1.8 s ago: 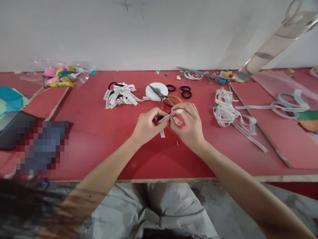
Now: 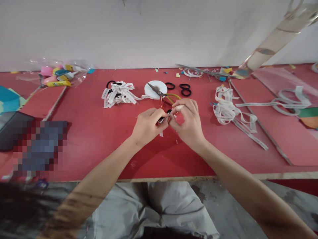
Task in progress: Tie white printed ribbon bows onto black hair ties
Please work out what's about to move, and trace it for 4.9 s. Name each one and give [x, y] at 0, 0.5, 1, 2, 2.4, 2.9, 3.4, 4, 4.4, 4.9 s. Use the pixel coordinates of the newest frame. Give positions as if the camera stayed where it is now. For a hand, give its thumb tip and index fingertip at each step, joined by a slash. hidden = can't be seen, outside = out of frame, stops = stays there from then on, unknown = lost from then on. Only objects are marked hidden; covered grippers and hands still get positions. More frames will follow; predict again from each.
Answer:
black hair tie with white printed ribbon: [166, 118] [165, 112] [164, 113] [165, 110] [168, 113] [168, 114] [170, 115] stops
left hand: [167, 118]/[166, 120] [165, 113]/[164, 112] [169, 114]/[163, 118] [164, 110]/[163, 115] [166, 117]/[164, 117] [163, 117]/[163, 121] [165, 117]/[164, 121] [165, 118]/[164, 123] [167, 119]/[168, 123] [168, 117]/[166, 123]
right hand: [171, 115]/[172, 116] [172, 109]/[173, 107] [171, 113]/[167, 107] [170, 115]/[170, 108] [171, 113]/[172, 113] [170, 115]/[170, 114] [172, 114]/[173, 114] [171, 113]/[171, 114] [174, 111]/[173, 115] [175, 109]/[175, 112]

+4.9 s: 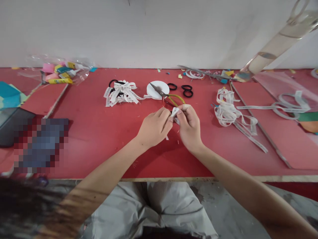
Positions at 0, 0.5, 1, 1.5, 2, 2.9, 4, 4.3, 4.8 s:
black hair tie with white printed ribbon: [174, 115] [172, 118] [171, 119] [172, 117] [172, 118] [171, 116] stops
left hand: [170, 117]/[169, 123] [169, 112]/[169, 111] [170, 112]/[171, 113] [170, 111]/[168, 114] [175, 116]/[172, 121] [171, 117]/[169, 123] [167, 110]/[167, 113] [164, 108]/[164, 111] [169, 111]/[167, 119]
right hand: [178, 110]/[177, 113] [179, 108]/[177, 109] [175, 111]/[172, 109] [178, 110]/[176, 110] [176, 111]/[173, 112] [174, 111]/[170, 110] [172, 114]/[173, 114] [173, 112]/[174, 114] [174, 113]/[175, 112]

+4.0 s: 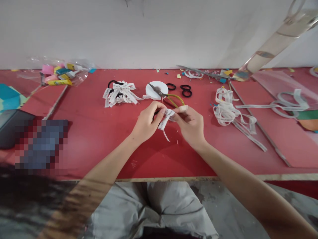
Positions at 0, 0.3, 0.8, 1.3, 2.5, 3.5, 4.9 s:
black hair tie with white printed ribbon: [166, 118] [166, 116] [168, 117] [166, 115] [170, 120] [172, 119] [164, 125]
left hand: [165, 109]/[165, 113] [162, 108]/[162, 111] [168, 111]/[166, 119] [163, 110]/[164, 115] [168, 111]/[166, 118] [171, 113]/[169, 120] [29, 171]/[9, 193]
right hand: [170, 114]/[172, 114] [171, 112]/[173, 114] [173, 113]/[173, 112] [166, 116]/[168, 112] [175, 110]/[175, 116] [177, 108]/[175, 116] [168, 112]/[168, 119]

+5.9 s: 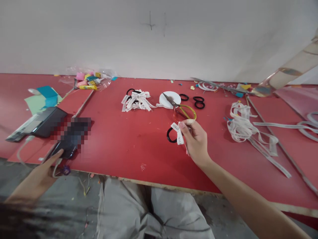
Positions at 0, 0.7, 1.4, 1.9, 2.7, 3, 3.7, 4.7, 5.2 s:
black hair tie with white printed ribbon: [175, 133] [176, 133] [175, 135] [175, 134] [177, 132] [182, 126] [181, 129] [175, 128] [176, 129]
right hand: [181, 122]/[179, 128] [181, 123]/[180, 129] [179, 123]/[178, 129] [180, 123]/[179, 129] [183, 121]/[181, 126] [188, 119]/[185, 122] [188, 121]/[183, 126] [177, 124]/[178, 127] [182, 122]/[179, 124]

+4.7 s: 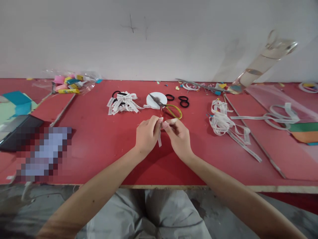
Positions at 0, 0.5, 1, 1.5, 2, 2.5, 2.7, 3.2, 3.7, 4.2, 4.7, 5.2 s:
black hair tie with white printed ribbon: [161, 127] [163, 128] [163, 129] [163, 129] [163, 129] [163, 127] [163, 128] [164, 129] [166, 129] [165, 130] [161, 122] [162, 117]
left hand: [161, 121]/[160, 127] [163, 121]/[161, 128] [163, 122]/[161, 128] [165, 122]/[161, 129] [163, 122]/[160, 128] [162, 121]/[160, 128] [161, 119]/[159, 128] [161, 121]/[160, 129] [166, 124]/[163, 131] [165, 121]/[163, 128] [158, 116]/[158, 122] [160, 119]/[161, 117]
right hand: [163, 124]/[164, 126] [167, 121]/[165, 123] [166, 122]/[165, 126] [168, 121]/[166, 125] [166, 121]/[166, 127] [164, 123]/[166, 127] [164, 123]/[166, 127] [164, 125]/[165, 129] [168, 121]/[168, 130] [168, 120]/[169, 128] [159, 129]/[163, 129] [162, 127]/[165, 126]

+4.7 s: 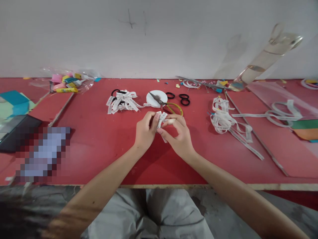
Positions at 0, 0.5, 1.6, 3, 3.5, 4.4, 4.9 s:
black hair tie with white printed ribbon: [161, 121] [163, 115] [167, 112] [165, 112] [168, 112] [168, 115] [165, 117]
left hand: [159, 115]/[159, 120] [161, 118]/[162, 115] [166, 120]/[166, 121] [160, 118]/[160, 121] [162, 120]/[162, 122] [163, 117]/[163, 121] [166, 118]/[164, 124]
right hand: [160, 128]/[164, 128] [163, 125]/[166, 125] [168, 119]/[169, 123] [167, 123]/[167, 121] [167, 122]/[169, 123] [167, 123]/[169, 126] [165, 125]/[167, 128]

